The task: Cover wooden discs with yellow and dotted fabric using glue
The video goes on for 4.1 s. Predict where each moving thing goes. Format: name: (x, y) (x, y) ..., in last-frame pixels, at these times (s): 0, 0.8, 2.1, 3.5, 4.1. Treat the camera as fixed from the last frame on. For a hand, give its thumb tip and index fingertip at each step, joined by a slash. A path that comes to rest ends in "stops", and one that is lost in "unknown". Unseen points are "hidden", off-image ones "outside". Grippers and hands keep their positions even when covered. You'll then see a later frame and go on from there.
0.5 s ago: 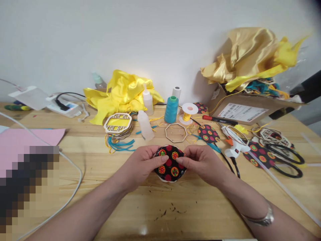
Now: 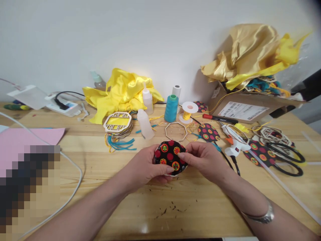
wooden disc covered with black dotted fabric: (170, 158) (170, 156) (169, 170) (175, 161) (169, 155)
left hand: (176, 170)/(175, 151) (174, 168)/(174, 149) (176, 172)/(178, 164) (164, 163)/(178, 160) (171, 158)/(179, 152)
right hand: (179, 154)/(185, 160) (173, 165)/(173, 165) (175, 179)/(173, 179) (184, 162)/(180, 158) (185, 153)/(183, 147)

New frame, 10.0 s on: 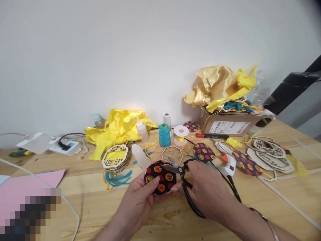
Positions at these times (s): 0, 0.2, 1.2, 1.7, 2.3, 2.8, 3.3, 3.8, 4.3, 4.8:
wooden disc covered with black dotted fabric: (160, 178) (160, 178) (160, 178) (158, 177) (158, 178) (159, 178) (168, 191) (170, 188) (170, 176) (171, 175)
black-handled scissors: (186, 175) (187, 176) (186, 174) (186, 174) (186, 173) (192, 166) (192, 167) (191, 168) (195, 162) (196, 161)
left hand: (163, 176)/(165, 166) (162, 175)/(164, 167) (162, 175)/(163, 166) (161, 175)/(163, 167) (162, 176)/(163, 167) (162, 177)/(163, 168) (171, 188)/(175, 177) (165, 181)/(172, 175) (166, 183)/(173, 179) (160, 176)/(170, 176)
right hand: (183, 178)/(187, 175) (183, 178)/(187, 174) (179, 177)/(190, 175) (180, 177)/(191, 174) (181, 175)/(192, 174) (178, 171)/(187, 174) (176, 180)/(184, 179) (178, 182)/(184, 179) (179, 172)/(185, 170) (179, 171)/(185, 168)

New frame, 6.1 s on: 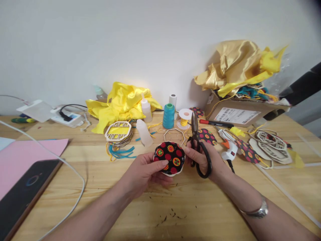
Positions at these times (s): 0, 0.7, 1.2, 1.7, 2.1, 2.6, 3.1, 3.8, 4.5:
wooden disc covered with black dotted fabric: (169, 159) (168, 153) (168, 153) (168, 153) (168, 153) (169, 151) (169, 152) (170, 156) (173, 161)
black-handled scissors: (198, 144) (195, 147) (195, 147) (193, 149) (192, 149) (193, 148) (193, 148) (198, 144) (199, 143)
left hand: (170, 161)/(172, 161) (171, 158)/(171, 155) (171, 160)/(172, 156) (171, 159)/(171, 155) (171, 160)/(171, 156) (172, 161)/(172, 156) (163, 150)/(167, 149) (170, 159)/(171, 151) (173, 164)/(174, 151)
right hand: (182, 149)/(185, 153) (178, 153)/(185, 153) (178, 156)/(185, 154) (176, 160)/(185, 157) (176, 161)/(185, 156) (177, 159)/(185, 156) (177, 159)/(185, 156) (179, 150)/(187, 152) (182, 150)/(188, 150)

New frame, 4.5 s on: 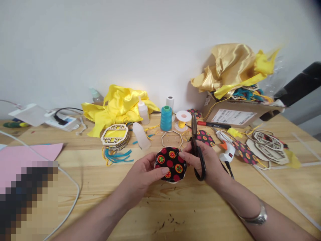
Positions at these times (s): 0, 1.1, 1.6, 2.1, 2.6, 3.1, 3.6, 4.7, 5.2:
wooden disc covered with black dotted fabric: (171, 165) (168, 175) (168, 175) (164, 167) (160, 163) stops
black-handled scissors: (196, 146) (190, 152) (190, 152) (190, 151) (183, 159) (183, 158) (183, 157) (184, 156) (187, 151)
left hand: (170, 168)/(171, 154) (171, 173)/(169, 152) (171, 174)/(175, 162) (165, 167)/(169, 160) (161, 162)/(166, 156) (161, 161)/(165, 157) (161, 161)/(164, 155) stops
right hand: (179, 153)/(186, 152) (176, 162)/(181, 160) (175, 163)/(183, 159) (177, 159)/(185, 155) (177, 162)/(187, 157) (180, 160)/(189, 159) (180, 159)/(189, 157) (182, 155)/(191, 155) (183, 151)/(191, 155)

